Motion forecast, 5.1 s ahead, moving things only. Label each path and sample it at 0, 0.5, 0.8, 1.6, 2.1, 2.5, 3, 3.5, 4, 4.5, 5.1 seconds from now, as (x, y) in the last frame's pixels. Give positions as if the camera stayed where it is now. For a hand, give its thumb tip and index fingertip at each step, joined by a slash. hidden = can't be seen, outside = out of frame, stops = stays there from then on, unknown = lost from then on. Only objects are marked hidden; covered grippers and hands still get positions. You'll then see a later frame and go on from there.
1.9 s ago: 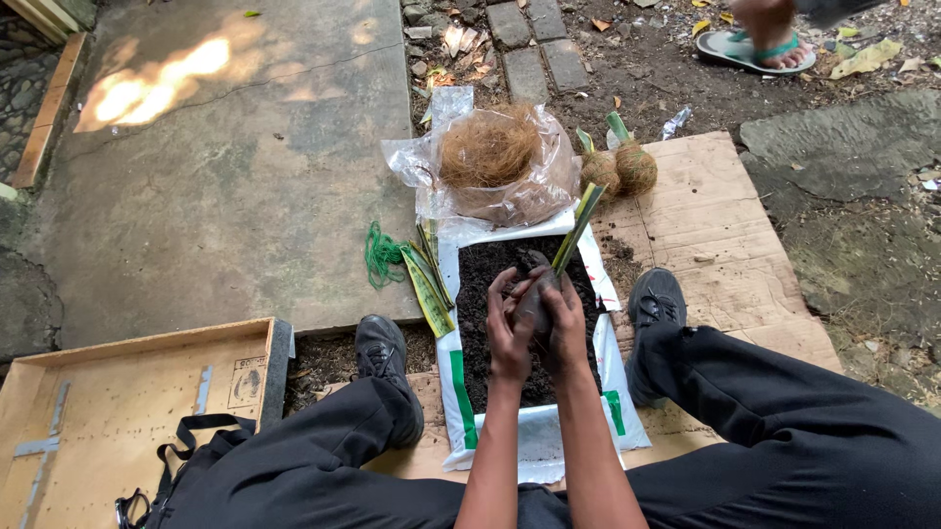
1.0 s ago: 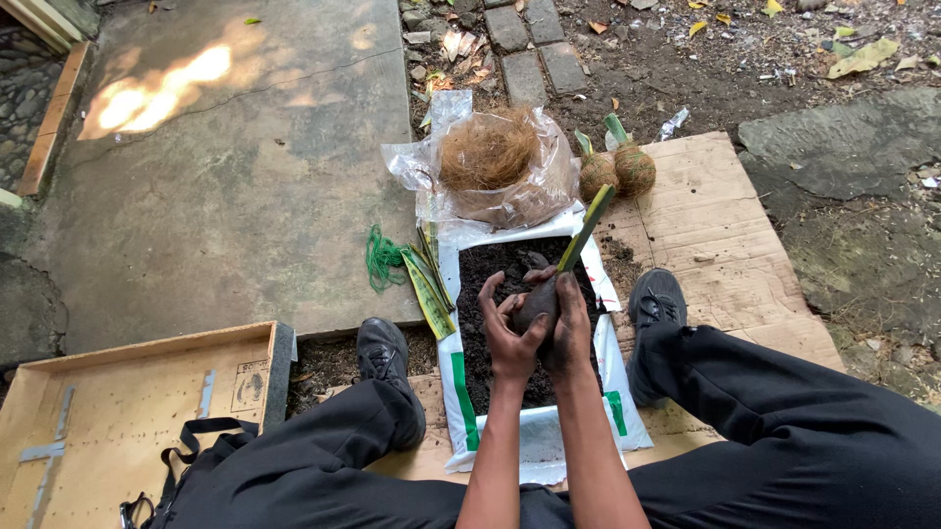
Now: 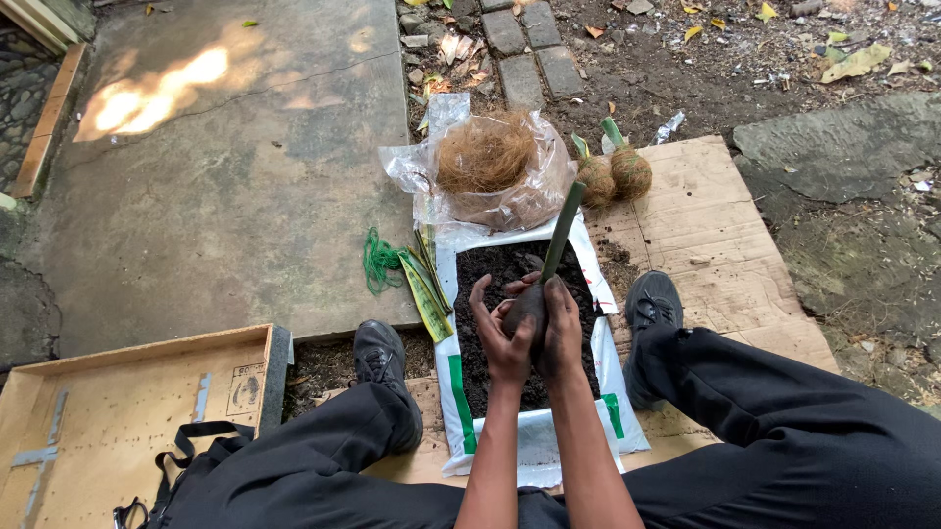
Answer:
left hand: (530, 315)/(487, 278) (548, 322)/(498, 275) (521, 313)/(487, 275) (516, 314)/(500, 275) (521, 312)/(492, 281) (536, 318)/(498, 274) (504, 313)/(494, 281) (526, 316)/(493, 282) (534, 317)/(509, 278) (504, 306)/(499, 282) (505, 299)/(501, 280)
right hand: (554, 281)/(530, 282) (562, 276)/(538, 279) (554, 283)/(526, 273) (539, 283)/(521, 277) (538, 287)/(523, 284) (551, 287)/(530, 285) (526, 295)/(513, 284) (534, 288)/(519, 286) (545, 289)/(531, 281) (536, 286)/(519, 279) (537, 284)/(516, 277)

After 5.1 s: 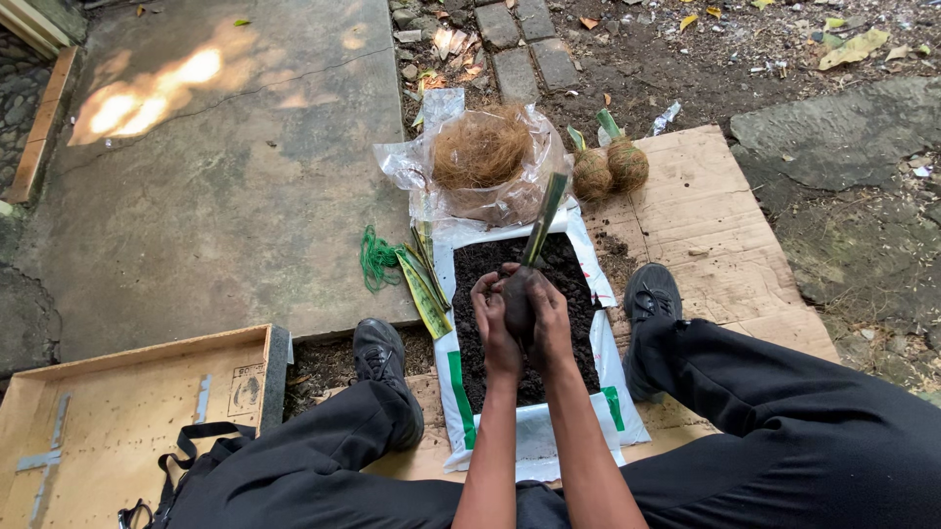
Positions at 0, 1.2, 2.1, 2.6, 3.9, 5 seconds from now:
left hand: (499, 296)/(496, 276) (533, 308)/(496, 275) (508, 313)/(497, 276) (536, 313)/(487, 278) (491, 304)/(496, 268) (509, 309)/(484, 273)

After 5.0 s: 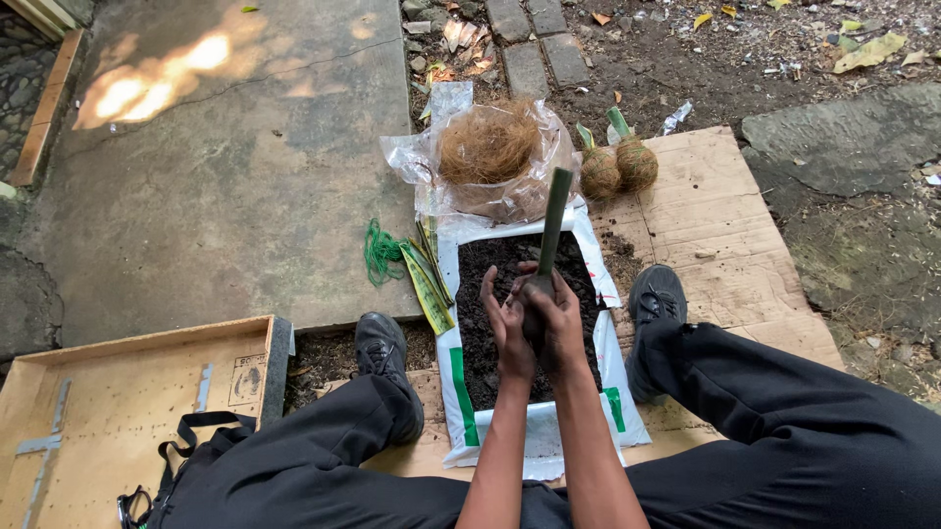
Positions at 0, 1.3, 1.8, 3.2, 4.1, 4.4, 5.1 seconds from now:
left hand: (516, 306)/(492, 270) (544, 315)/(503, 270) (529, 304)/(491, 265) (535, 309)/(512, 274) (547, 313)/(517, 270) (520, 304)/(516, 269) (514, 300)/(530, 271)
right hand: (529, 287)/(524, 267) (545, 285)/(536, 273) (537, 285)/(534, 271) (534, 283)/(519, 269) (550, 283)/(540, 272) (541, 286)/(524, 269) (537, 286)/(529, 263)

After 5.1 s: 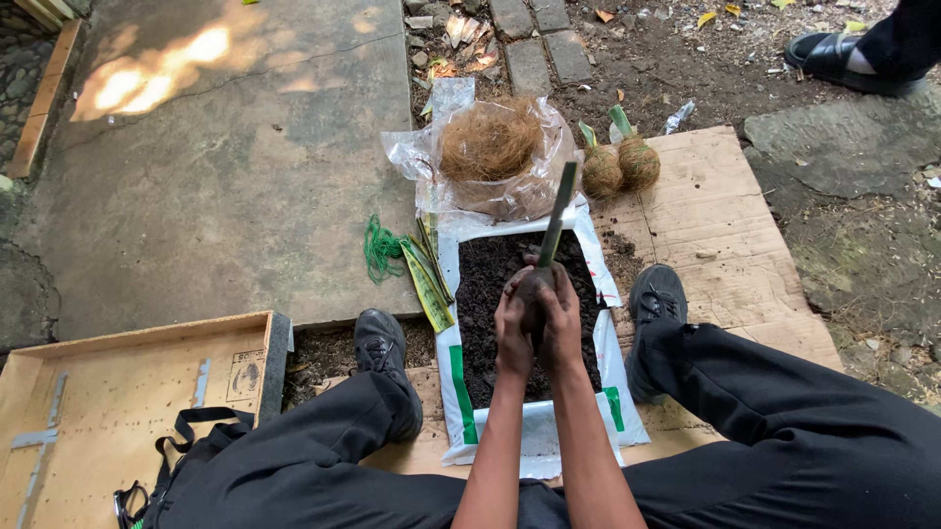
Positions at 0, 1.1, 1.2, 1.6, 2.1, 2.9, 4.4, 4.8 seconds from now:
left hand: (515, 299)/(530, 271) (503, 297)/(510, 272) (517, 301)/(517, 270) (527, 303)/(506, 268) (540, 315)/(513, 271) (523, 306)/(514, 269) (510, 300)/(500, 277) (537, 312)/(496, 272)

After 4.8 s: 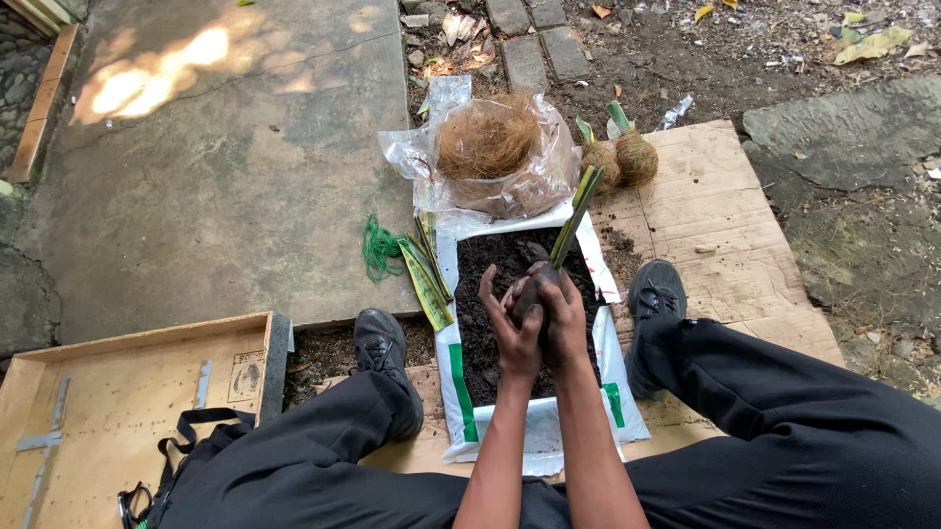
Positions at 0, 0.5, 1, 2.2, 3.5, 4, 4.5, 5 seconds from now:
left hand: (536, 311)/(495, 272) (515, 302)/(499, 267) (529, 310)/(497, 268) (510, 294)/(506, 258) (485, 291)/(507, 268) (511, 289)/(506, 266) (534, 308)/(513, 261) (538, 307)/(511, 260)
right hand: (540, 282)/(533, 271) (548, 281)/(533, 271) (544, 281)/(521, 273) (536, 287)/(531, 271) (516, 293)/(517, 275) (535, 285)/(524, 270) (545, 279)/(532, 273) (547, 283)/(536, 274)

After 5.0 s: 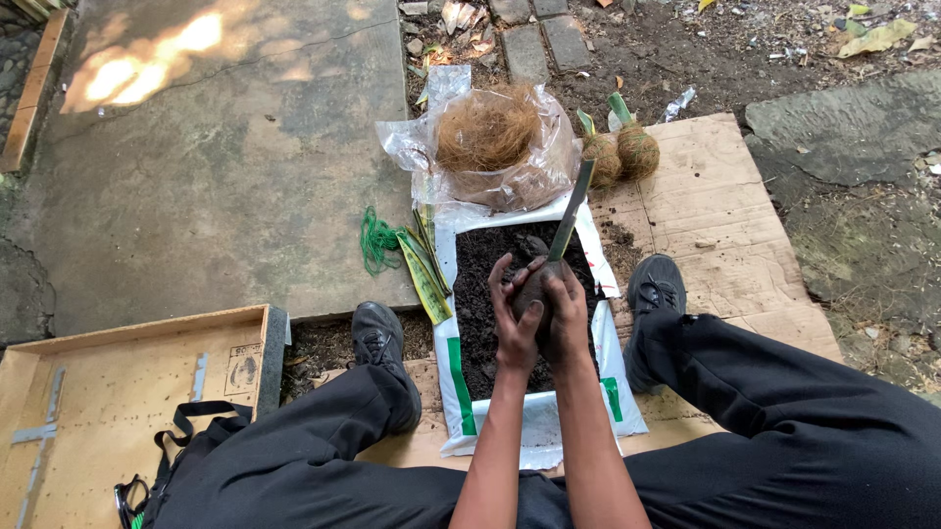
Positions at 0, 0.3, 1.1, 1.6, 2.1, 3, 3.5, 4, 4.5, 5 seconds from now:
left hand: (539, 304)/(511, 256) (509, 288)/(514, 262) (522, 301)/(509, 260) (513, 292)/(508, 260) (507, 289)/(500, 262) (533, 304)/(508, 268) stops
right hand: (547, 280)/(536, 271) (536, 279)/(527, 261) (536, 280)/(529, 269) (546, 270)/(530, 259) (537, 276)/(524, 260) (548, 268)/(529, 264) (547, 270)/(531, 270) (537, 273)/(528, 272) (539, 278)/(534, 265) (545, 281)/(541, 248)

